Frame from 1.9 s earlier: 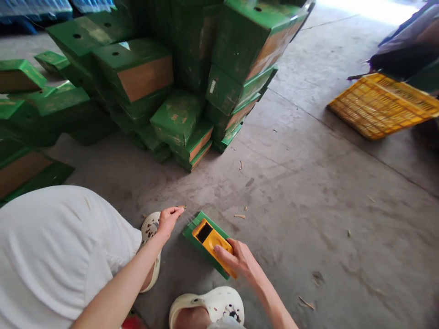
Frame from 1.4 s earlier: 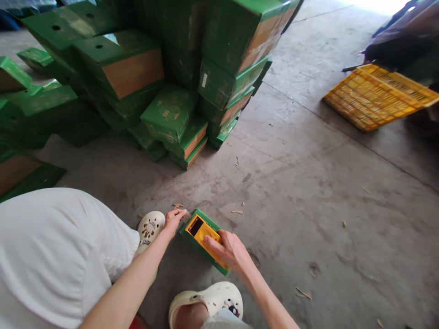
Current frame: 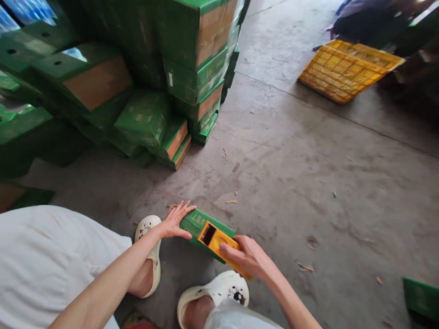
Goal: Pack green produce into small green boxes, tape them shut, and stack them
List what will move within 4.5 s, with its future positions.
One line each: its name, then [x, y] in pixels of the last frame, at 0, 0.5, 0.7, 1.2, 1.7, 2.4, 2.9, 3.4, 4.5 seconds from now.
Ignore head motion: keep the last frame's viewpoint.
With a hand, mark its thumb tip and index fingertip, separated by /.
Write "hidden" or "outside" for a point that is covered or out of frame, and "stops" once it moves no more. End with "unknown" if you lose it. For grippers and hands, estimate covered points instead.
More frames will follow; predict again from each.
yellow tape dispenser: [221, 246] [227, 250] [227, 253] [259, 274] [255, 273] [248, 271] [243, 269] [240, 271] [241, 256]
small green box: [203, 230] [204, 231] [202, 235] [202, 234] [201, 234] [205, 234] [214, 237] [214, 237] [210, 231]
left hand: [189, 238]/[194, 207] [192, 245]/[199, 208] [203, 254]/[214, 218] [207, 250]/[216, 221] [214, 258]/[230, 230] [196, 253]/[220, 226] [214, 231]/[212, 227] [215, 238]/[212, 242] [210, 250]/[202, 220]
right hand: [219, 244]/[227, 254] [229, 250]/[237, 258] [229, 251]/[236, 258] [258, 273]/[269, 284] [254, 270]/[265, 281] unknown

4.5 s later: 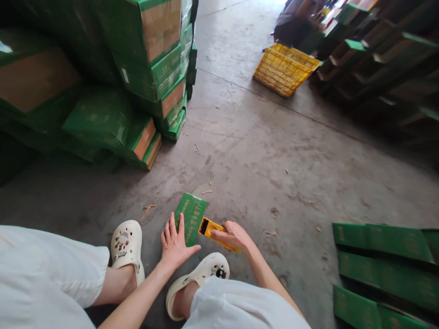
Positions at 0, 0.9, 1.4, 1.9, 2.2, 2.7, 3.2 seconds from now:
yellow tape dispenser: [217, 234] [186, 221] [196, 231] [207, 242] [187, 221] [205, 243] [187, 219]
small green box: [189, 219] [175, 204] [185, 216] [176, 213] [169, 199] [166, 194] [169, 192]
left hand: [191, 236]/[180, 211] [172, 231]/[165, 201] [178, 242]/[175, 209] [165, 225]/[160, 195] [163, 213]/[155, 190] [159, 215]/[159, 186] [160, 215]/[163, 184]
right hand: [211, 230]/[224, 237] [184, 219]/[193, 228] unknown

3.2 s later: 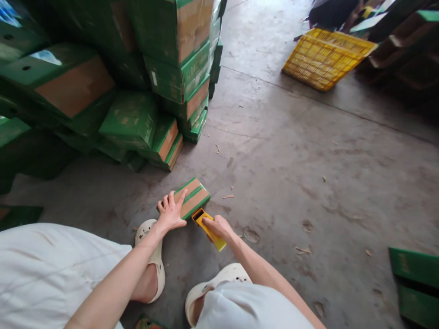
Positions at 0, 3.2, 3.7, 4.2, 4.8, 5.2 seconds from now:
yellow tape dispenser: [209, 228] outside outside stops
right hand: [201, 218]/[208, 229] outside outside outside outside outside

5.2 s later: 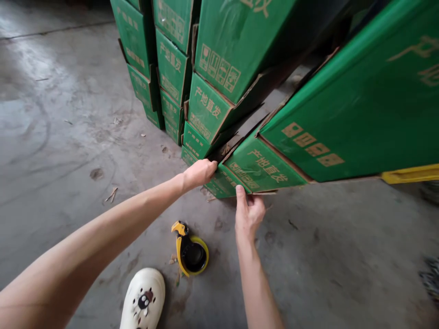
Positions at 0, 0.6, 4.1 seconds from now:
stack of green boxes: [271, 164] [241, 191] outside
left hand: [211, 171]/[211, 170] [175, 200]/[182, 197] outside
right hand: [240, 185]/[243, 187] [207, 223]/[213, 219] [5, 256]/[38, 243]

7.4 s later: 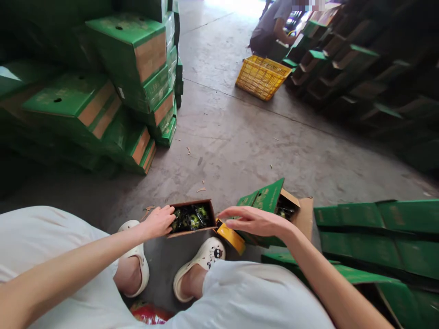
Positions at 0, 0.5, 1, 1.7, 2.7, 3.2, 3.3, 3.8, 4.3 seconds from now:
small green box: [190, 219] [182, 217] [173, 225] [178, 226] [174, 225] [172, 225] [172, 225] [175, 226] [178, 225]
left hand: [170, 227]/[170, 224] [159, 218]/[167, 216] [150, 222]/[155, 222] [169, 234]/[174, 224] [173, 230]/[180, 226] [175, 239]/[181, 221] [175, 240]/[181, 222] [177, 236]/[179, 228] [157, 214]/[160, 211]
right hand: [224, 223]/[214, 221] [196, 227]/[190, 211] [192, 239]/[182, 230] [192, 235]/[185, 223] [182, 238]/[175, 234] [183, 222]/[182, 224] unknown

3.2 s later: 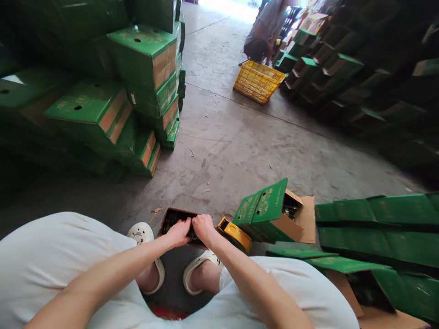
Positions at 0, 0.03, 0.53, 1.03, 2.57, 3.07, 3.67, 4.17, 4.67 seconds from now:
small green box: [182, 228] [182, 228] [186, 228] [188, 227] [182, 221] [182, 220] [181, 222] [182, 219] [181, 224]
left hand: [187, 241]/[190, 223] [186, 242]/[190, 224] [188, 238]/[189, 230] [168, 217]/[170, 214] [166, 222]/[171, 214] [180, 244]/[188, 223] [178, 225]/[183, 220] [181, 222]/[183, 207] [182, 226]/[181, 221]

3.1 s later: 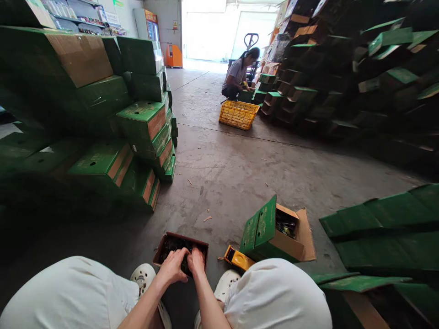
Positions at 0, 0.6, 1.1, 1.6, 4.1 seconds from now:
left hand: [181, 283]/[188, 257] [178, 260]/[183, 254] [181, 256]/[182, 240] [182, 260]/[181, 255] unknown
right hand: [190, 253]/[189, 247] [195, 262]/[191, 247] [197, 261]/[193, 247] [198, 261]/[199, 252] [181, 264]/[185, 257]

